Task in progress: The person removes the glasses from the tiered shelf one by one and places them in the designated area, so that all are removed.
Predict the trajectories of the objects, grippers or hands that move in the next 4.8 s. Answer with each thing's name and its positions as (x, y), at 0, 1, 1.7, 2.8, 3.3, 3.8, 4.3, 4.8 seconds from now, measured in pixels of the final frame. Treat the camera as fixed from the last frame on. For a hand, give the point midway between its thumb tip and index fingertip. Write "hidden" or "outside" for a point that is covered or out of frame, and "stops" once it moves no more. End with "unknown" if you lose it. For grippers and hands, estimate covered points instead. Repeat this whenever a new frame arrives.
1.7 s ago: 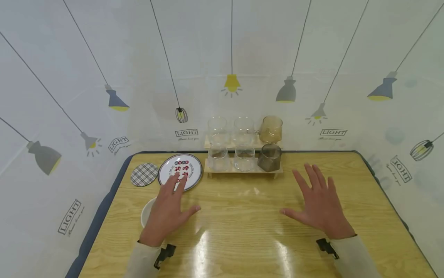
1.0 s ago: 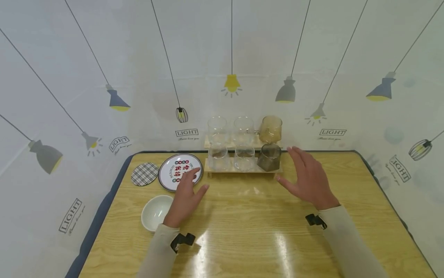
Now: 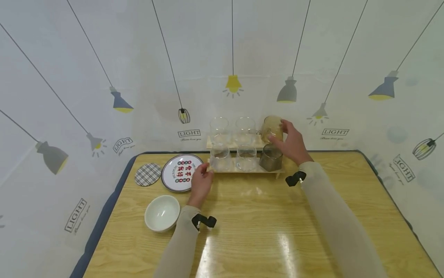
amber faceted glass: (273, 129) (273, 129) (301, 141) (303, 170) stops
right hand: (274, 128) (273, 128) (300, 141) (304, 168) (305, 168) (308, 164) (297, 150) (268, 131)

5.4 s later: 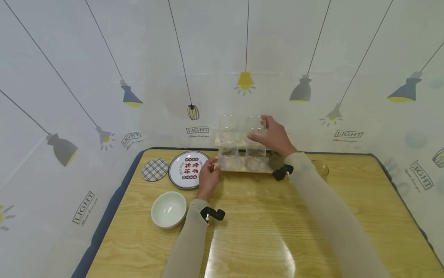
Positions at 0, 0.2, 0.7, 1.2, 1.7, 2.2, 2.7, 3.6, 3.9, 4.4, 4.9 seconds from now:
clear gold-rimmed glass: (256, 128) (256, 128) (258, 126) (279, 127) (316, 140) (347, 155) (352, 169) (347, 180) stops
right hand: (254, 126) (253, 127) (256, 124) (277, 125) (312, 138) (342, 153) (347, 166) (345, 173) (354, 167) (353, 149) (306, 141)

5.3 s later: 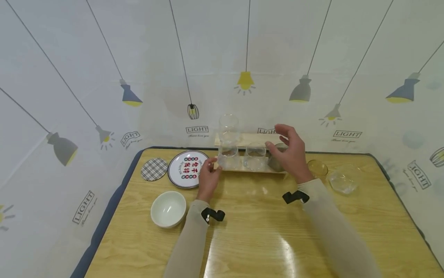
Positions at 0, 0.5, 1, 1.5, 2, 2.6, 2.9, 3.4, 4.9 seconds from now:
clear gold-rimmed glass: (229, 127) (229, 127) (229, 126) (231, 124) (247, 120) (279, 142) (298, 152) (342, 157) (378, 183)
right hand: (270, 134) (242, 127) (229, 125) (230, 123) (244, 119) (276, 139) (295, 151) (336, 155) (374, 177)

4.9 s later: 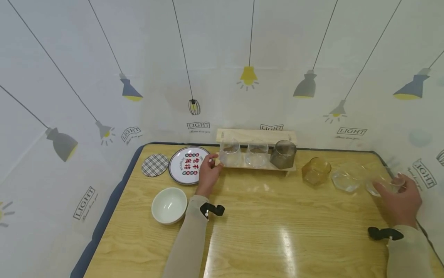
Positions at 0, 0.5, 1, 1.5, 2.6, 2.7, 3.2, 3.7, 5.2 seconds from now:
smoky gray faceted glass: (283, 154) (283, 154) (283, 154) (283, 154) (286, 155) (285, 155) (286, 155) (286, 162) (326, 201)
right hand: (378, 176) (380, 175) (389, 173) (377, 160) (287, 149) (285, 150) (283, 150) (283, 158) (322, 195)

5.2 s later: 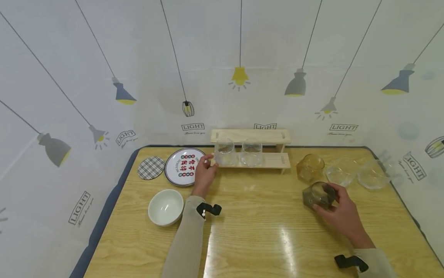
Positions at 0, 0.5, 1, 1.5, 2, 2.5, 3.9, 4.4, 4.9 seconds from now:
clear faceted glass: (251, 153) (251, 153) (251, 153) (251, 153) (251, 153) (251, 153) (253, 162) (263, 179) (279, 211)
right hand: (316, 191) (318, 190) (321, 185) (308, 173) (280, 159) (260, 149) (252, 159) (260, 175) (277, 205)

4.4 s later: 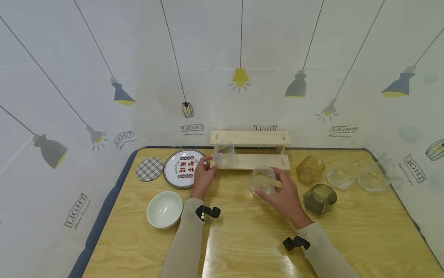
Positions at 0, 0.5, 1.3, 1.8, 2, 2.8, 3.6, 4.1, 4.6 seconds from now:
clear faceted glass: (263, 181) (279, 214) (344, 227) (359, 212) (357, 206) stops
right hand: (260, 177) (277, 208) (341, 220) (354, 204) (353, 197) (351, 196) (354, 181) (307, 169) (257, 160)

